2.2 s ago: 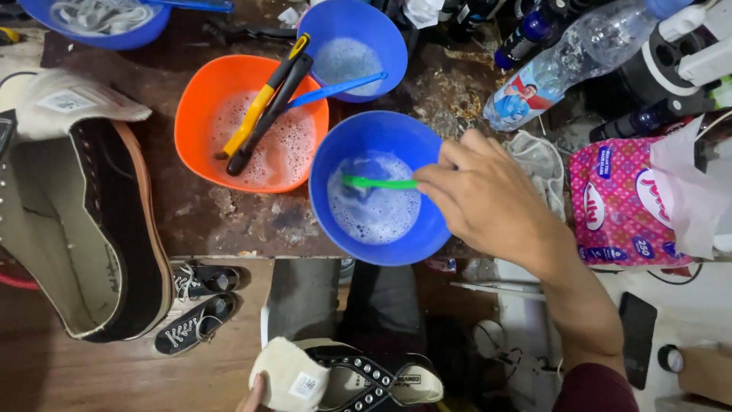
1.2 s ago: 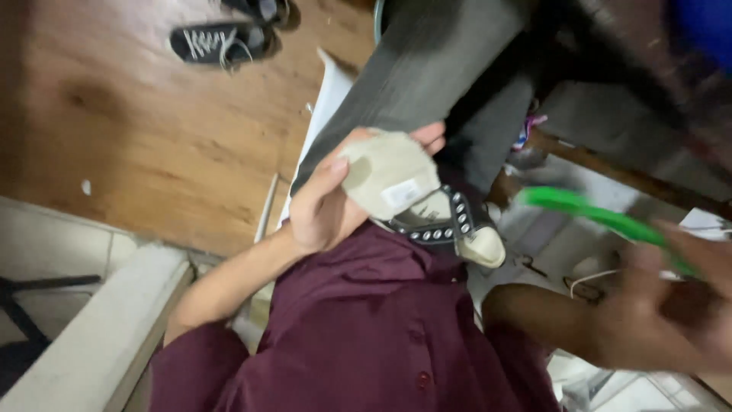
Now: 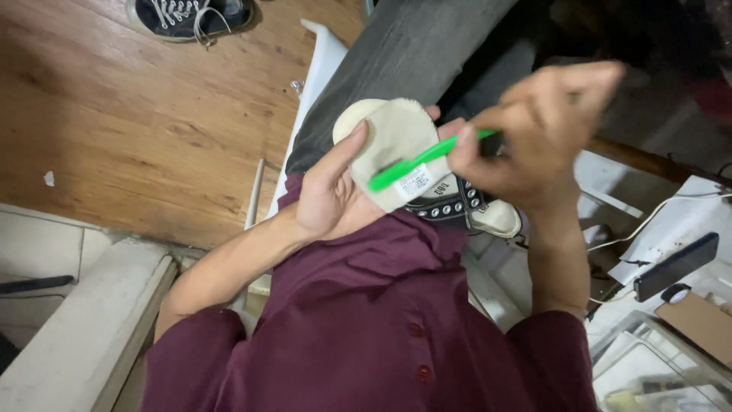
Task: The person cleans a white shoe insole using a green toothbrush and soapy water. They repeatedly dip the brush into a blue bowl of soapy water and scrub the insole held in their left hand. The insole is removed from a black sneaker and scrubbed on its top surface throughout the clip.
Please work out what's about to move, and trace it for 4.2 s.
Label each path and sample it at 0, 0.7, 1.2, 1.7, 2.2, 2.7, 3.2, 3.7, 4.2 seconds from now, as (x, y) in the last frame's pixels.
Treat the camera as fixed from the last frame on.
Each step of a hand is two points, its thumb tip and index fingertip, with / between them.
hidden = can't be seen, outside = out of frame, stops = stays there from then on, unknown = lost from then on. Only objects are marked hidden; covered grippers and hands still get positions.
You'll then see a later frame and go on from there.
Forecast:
green toothbrush: (432, 153) (441, 130) (465, 108) (481, 121) (454, 148) (442, 163) (455, 154) (488, 113) (462, 145)
black sneaker with white tongue pulled out: (423, 177) (423, 181) (442, 196) (453, 199) (442, 211) (436, 212) stops
left hand: (364, 127)/(436, 113) (361, 140)/(431, 121) (370, 148)/(436, 119) (388, 155)/(442, 118) (383, 153)/(441, 123) (395, 144)/(447, 125) (392, 152)/(446, 115) (392, 146)/(447, 113) (390, 151)/(449, 122)
right hand: (479, 116)/(497, 118) (475, 108)/(487, 96) (497, 93)/(516, 83) (510, 98)/(531, 100) (516, 108)/(522, 112) (501, 93)/(519, 116) (507, 99)/(522, 123) (540, 71)/(553, 96) (522, 80)/(534, 110)

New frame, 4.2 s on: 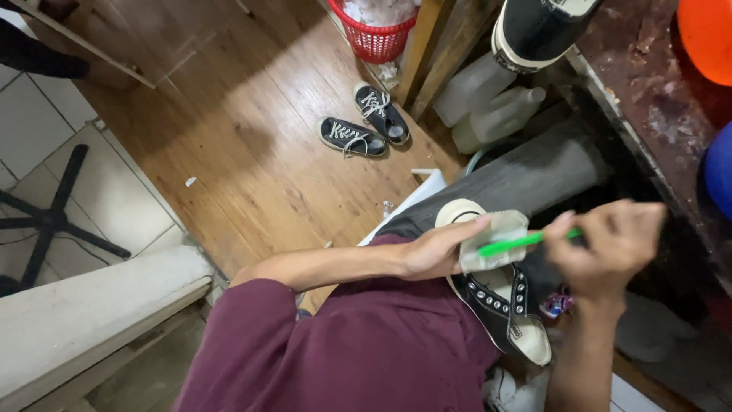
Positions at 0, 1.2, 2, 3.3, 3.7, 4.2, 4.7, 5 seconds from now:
green toothbrush: (528, 240) (527, 242) (514, 247) outside outside outside (508, 254) (512, 247)
black sneaker with white tongue pulled out: (494, 277) (494, 275) (511, 264) (535, 283) (544, 291) (533, 274) (508, 258) (512, 253)
left hand: (486, 216)/(524, 224) (486, 212)/(523, 222) (482, 215)/(520, 221) (499, 211)/(542, 227) (510, 210)/(557, 226) (501, 206)/(544, 222) (488, 207)/(523, 224) (486, 206)/(526, 218)
right hand: (577, 212)/(582, 233) (578, 215)/(582, 235) (563, 217)/(574, 234) outside outside outside (547, 226)/(558, 251) (564, 215)/(568, 230)

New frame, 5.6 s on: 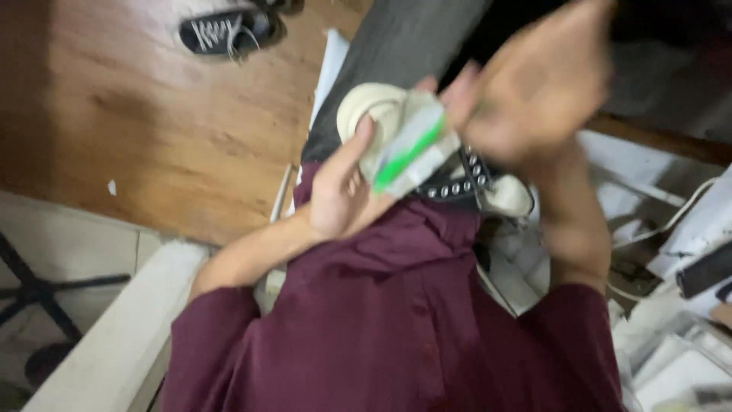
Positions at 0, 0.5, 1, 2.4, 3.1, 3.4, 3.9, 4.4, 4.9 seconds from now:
green toothbrush: (423, 143) (418, 141) (437, 146) (421, 109) (446, 101) (453, 96) (434, 113) (413, 145) (410, 164)
black sneaker with white tongue pulled out: (429, 158) (429, 163) (425, 162) (427, 174) (427, 171) (430, 173) (432, 176) (426, 176) (423, 172)
left hand: (370, 121)/(431, 86) (368, 133)/(421, 100) (347, 138)/(415, 92) (360, 136)/(435, 112) (362, 138)/(412, 105) (359, 142)/(406, 103) (366, 143)/(414, 112) (351, 137)/(402, 109) (334, 115)/(387, 82)
right hand: (471, 69)/(507, 42) (451, 69)/(499, 29) (483, 73)/(506, 67) (462, 20)/(491, 59) (493, 41)/(514, 55) (524, 10)/(540, 42) (480, 37)/(510, 59) (447, 83)/(475, 108) (433, 107)/(457, 133)

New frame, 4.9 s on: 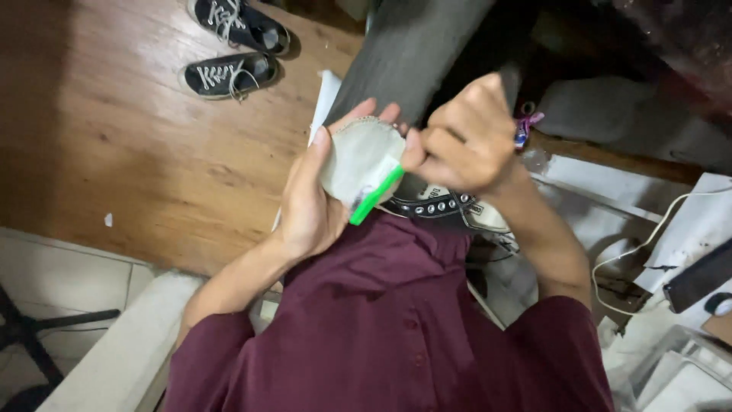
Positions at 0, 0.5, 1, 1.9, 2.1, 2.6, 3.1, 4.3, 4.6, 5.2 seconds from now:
green toothbrush: (395, 175) (411, 132) (403, 183) (437, 124) (419, 156) (417, 163) (436, 127) (568, 160) (543, 165) (509, 218)
black sneaker with white tongue pulled out: (406, 183) (413, 180) (406, 181) (423, 180) (421, 184) (425, 182) (439, 178) (406, 174) (404, 176) (413, 179)
left hand: (324, 131)/(372, 104) (332, 149)/(377, 115) (330, 142)/(390, 110) (344, 139)/(405, 119) (350, 139)/(408, 124) (358, 138)/(413, 124) (366, 147)/(405, 117) (323, 147)/(349, 150) (325, 168)/(341, 177) (339, 191)/(356, 200)
right hand: (413, 124)/(436, 148) (440, 71)/(472, 97) (412, 127)/(441, 155) (477, 67)/(493, 90) (446, 99)/(467, 123) (441, 106)/(461, 131) (483, 64)/(504, 95) (602, 156)/(544, 171) (570, 169)/(539, 194) (562, 217)/(519, 215)

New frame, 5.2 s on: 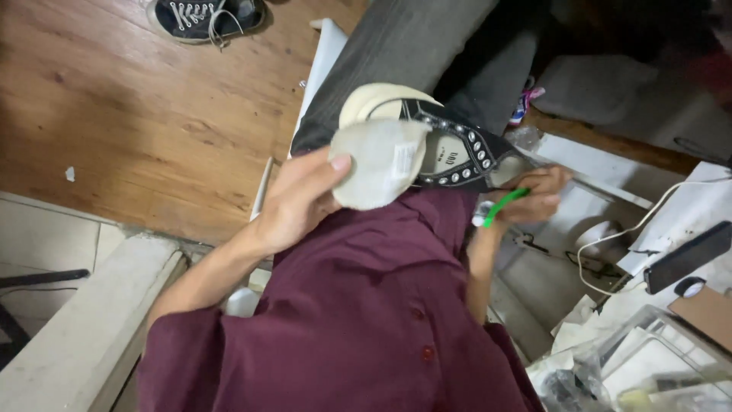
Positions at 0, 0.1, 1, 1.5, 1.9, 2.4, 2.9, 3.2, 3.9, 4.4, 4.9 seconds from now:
green toothbrush: (511, 197) (526, 192) outside outside (719, 9) (424, 170) (405, 174) (425, 129) (399, 152) (440, 113) (430, 121)
black sneaker with white tongue pulled out: (421, 151) (435, 157) (454, 161) (455, 149) (434, 143) (411, 131) (403, 132) (409, 134) (406, 138) (417, 139) (413, 145)
left hand: (344, 160)/(362, 171) (357, 167)/(377, 172) (370, 140)/(399, 128) (376, 141)/(402, 123) (370, 143)/(394, 123) (352, 147)/(394, 139) (356, 150)/(386, 158) (383, 208)/(388, 128) (394, 185)/(382, 128) (376, 162)/(371, 126) (375, 168)/(368, 132)
right hand: (566, 199)/(521, 194) (585, 189)/(534, 186) outside outside unknown

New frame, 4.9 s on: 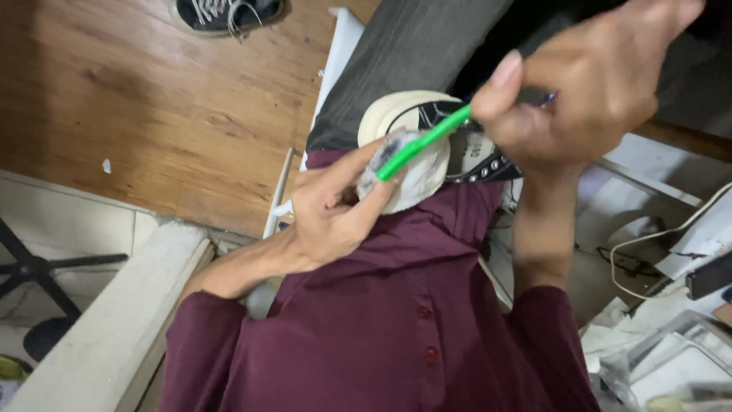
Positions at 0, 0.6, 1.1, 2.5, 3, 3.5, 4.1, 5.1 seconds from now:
green toothbrush: (454, 120) (431, 165) (447, 151) (460, 153) (464, 157) (474, 161) (497, 144) (573, 118)
black sneaker with white tongue pulled out: (435, 149) (429, 144) (438, 147) (443, 150) (443, 152) (453, 150) (448, 152) (454, 152)
left hand: (393, 173)/(385, 135) (394, 183)/(400, 139) (398, 176)/(396, 137) (415, 169)/(408, 135) (410, 166)/(407, 139) (416, 167)/(416, 140) (419, 175)/(418, 142) (405, 165)/(407, 125)
right hand: (500, 74)/(512, 94) (504, 110)/(534, 93) (528, 83)/(526, 116) (544, 106)/(534, 142) (557, 111)/(544, 149) (575, 113)/(556, 143) (576, 122)/(554, 148) (657, 100)/(621, 131)

